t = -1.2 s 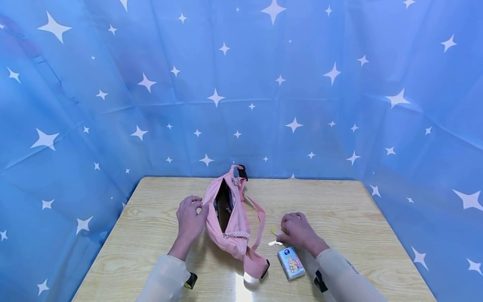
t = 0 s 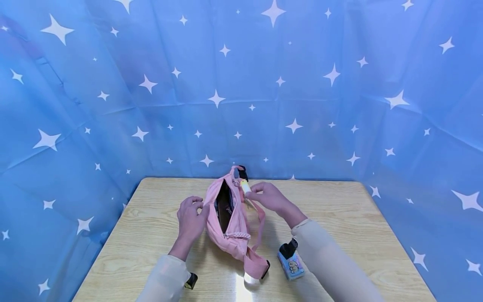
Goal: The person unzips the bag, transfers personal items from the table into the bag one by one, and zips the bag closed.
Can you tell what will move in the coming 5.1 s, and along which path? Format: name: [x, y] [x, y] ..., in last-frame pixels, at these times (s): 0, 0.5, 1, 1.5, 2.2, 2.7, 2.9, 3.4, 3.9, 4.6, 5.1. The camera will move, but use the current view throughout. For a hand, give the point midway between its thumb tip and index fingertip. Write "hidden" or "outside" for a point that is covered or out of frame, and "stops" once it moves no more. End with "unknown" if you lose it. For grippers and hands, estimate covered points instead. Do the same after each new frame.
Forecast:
small yellow and white packet: [245, 186] [224, 181] [222, 200] [224, 208] hidden hidden hidden hidden hidden hidden hidden
blue tissue pack: [291, 265] [291, 265] [291, 265] [291, 265] [291, 265] [291, 265] [291, 265] [293, 262] [290, 245] [286, 238] [284, 227]
right hand: [254, 199] [232, 191] [232, 209] [235, 214] [240, 197] [284, 208] [295, 219] [294, 249] [297, 242] [293, 241] [293, 232]

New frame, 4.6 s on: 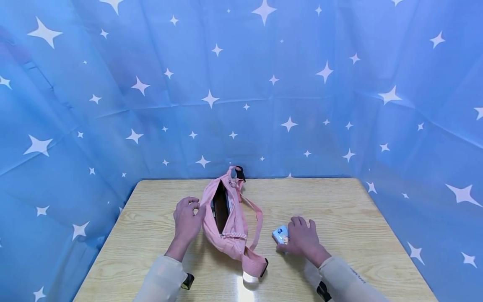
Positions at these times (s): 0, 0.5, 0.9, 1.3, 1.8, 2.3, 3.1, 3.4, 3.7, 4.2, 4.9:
blue tissue pack: [282, 237] [281, 226] [274, 214] [255, 201] [225, 193] [216, 202] [217, 209] [221, 211] stops
right hand: [290, 239] [290, 230] [283, 219] [264, 207] [237, 201] [227, 207] [230, 216] [233, 215] [234, 214] [240, 214] [232, 212]

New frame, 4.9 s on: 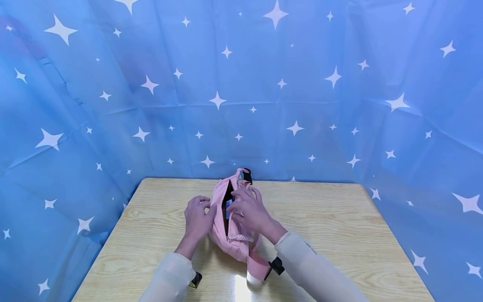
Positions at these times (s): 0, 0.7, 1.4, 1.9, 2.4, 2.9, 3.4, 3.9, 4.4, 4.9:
pink waist bag: [229, 223] [230, 221] [229, 220] [229, 215] [224, 211] [224, 212] [227, 212] [231, 220] [235, 223] [236, 222]
left hand: [220, 208] [221, 208] [224, 209] [227, 224] [232, 240] [234, 236] [231, 234] [223, 233] [232, 220] [233, 223]
right hand: [236, 213] [241, 238] [244, 239] [242, 232] [241, 230] [237, 231] [240, 213] [243, 201] [243, 200] [249, 192]

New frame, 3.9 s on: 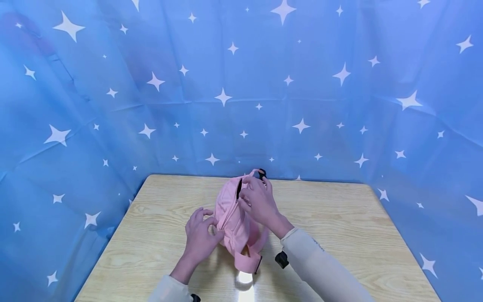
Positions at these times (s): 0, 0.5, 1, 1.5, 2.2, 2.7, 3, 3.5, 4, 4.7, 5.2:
pink waist bag: [235, 219] [239, 221] [240, 221] [243, 221] [244, 221] [241, 218] [237, 216] [221, 216] [230, 218] stops
left hand: [227, 231] [236, 218] [237, 222] [238, 226] [237, 226] [233, 224] [227, 216] [217, 207] [243, 212] [255, 203] [215, 202]
right hand: [247, 200] [247, 199] [253, 191] [256, 179] [257, 181] [269, 181] [286, 187] [301, 195] [308, 202] [315, 208] [315, 210]

